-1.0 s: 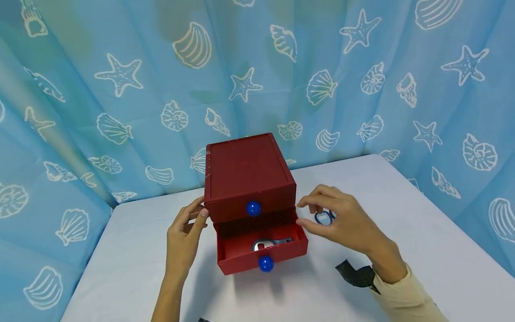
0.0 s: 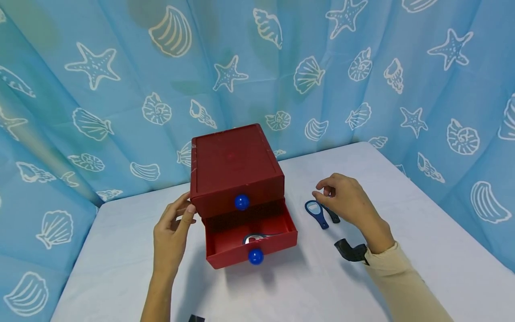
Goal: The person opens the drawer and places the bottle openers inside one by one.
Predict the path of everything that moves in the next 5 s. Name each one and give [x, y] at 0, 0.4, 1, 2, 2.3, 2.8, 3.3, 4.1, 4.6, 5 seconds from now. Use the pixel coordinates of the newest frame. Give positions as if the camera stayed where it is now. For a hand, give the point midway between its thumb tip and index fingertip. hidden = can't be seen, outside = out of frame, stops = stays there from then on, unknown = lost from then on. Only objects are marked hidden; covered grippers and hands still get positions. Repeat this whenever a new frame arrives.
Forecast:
blue bottle opener: [317, 213] [317, 213] [317, 213] [315, 209] [316, 210] [314, 210] [315, 200] [310, 197] [306, 198] [299, 206]
right hand: [319, 191] [317, 201] [319, 208] [320, 217] [322, 219] [321, 216] [322, 206] [320, 204] [319, 206] [312, 213]

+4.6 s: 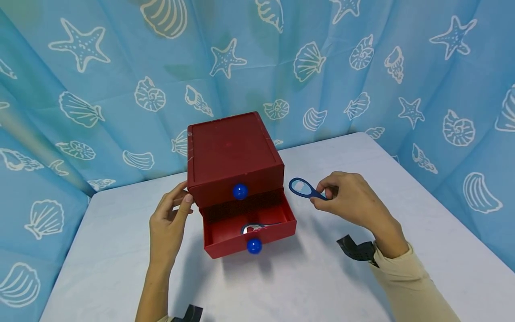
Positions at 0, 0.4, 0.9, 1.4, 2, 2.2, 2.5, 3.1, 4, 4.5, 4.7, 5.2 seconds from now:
blue bottle opener: [307, 191] [301, 199] [289, 206] [279, 210] [267, 210] [260, 222] [260, 222] [260, 222] [260, 222] [260, 222] hidden hidden
red drawer with blue knob: [250, 233] [250, 233] [250, 233] [250, 233] [250, 233] [250, 233] [250, 233] [251, 233] [248, 225] [247, 222] [247, 220] [246, 218]
right hand: [318, 197] [312, 204] [300, 211] [291, 215] [279, 215] [278, 211] [287, 209] [293, 215] [289, 206] [289, 203] [287, 201] [286, 197]

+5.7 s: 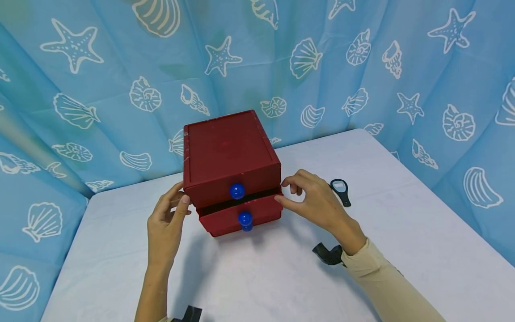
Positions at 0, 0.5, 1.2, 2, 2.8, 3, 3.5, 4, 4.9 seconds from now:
red drawer with blue knob: [245, 227] [245, 227] [245, 227] [241, 222] [244, 229] [245, 230] [246, 236] [249, 241] [250, 246]
right hand: [283, 194] [281, 190] [282, 192] [254, 230] [256, 241] [257, 245] [259, 254] [261, 262] [277, 251]

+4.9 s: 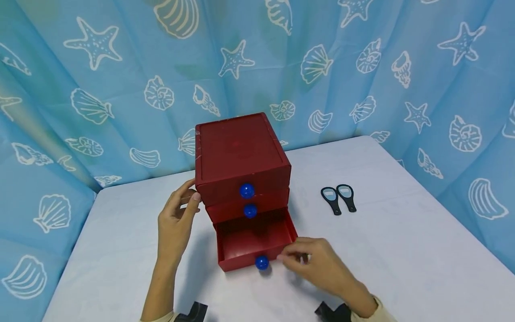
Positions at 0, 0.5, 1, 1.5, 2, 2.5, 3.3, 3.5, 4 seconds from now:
black bottle opener: [332, 199] [332, 199] [332, 199] [330, 201] [331, 199] [324, 201] [306, 214] [302, 218] [289, 226]
right hand: [284, 252] [336, 204] [337, 210] [340, 210] [343, 209] [336, 211] [321, 221] [316, 224] [304, 231]

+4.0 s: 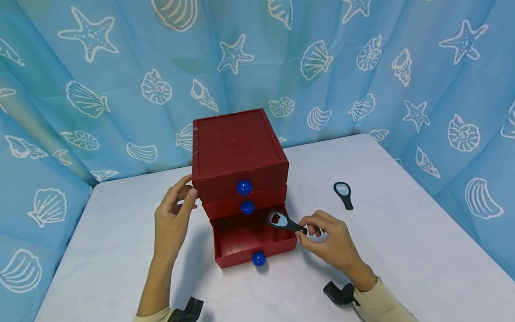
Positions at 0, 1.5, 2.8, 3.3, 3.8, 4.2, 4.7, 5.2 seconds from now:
black bottle opener: [286, 224] [269, 239] stops
right hand: [301, 229] [320, 211] [347, 205] [351, 207] [351, 207] [353, 207] stops

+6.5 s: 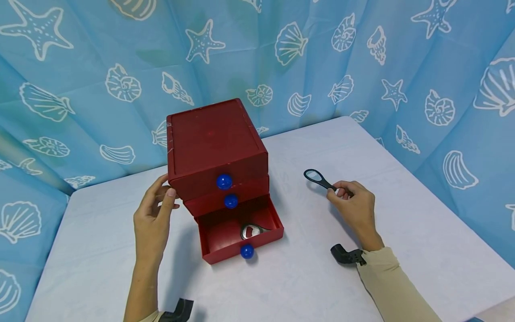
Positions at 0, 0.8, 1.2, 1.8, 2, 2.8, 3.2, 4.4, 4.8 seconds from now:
black bottle opener: [320, 181] [316, 183] [314, 183] [312, 184] [312, 184] [309, 187] [308, 187] [303, 189] [301, 190]
right hand: [333, 188] [329, 190] [327, 190] [326, 191] [325, 191] [322, 193] [322, 193] [318, 195] [316, 196]

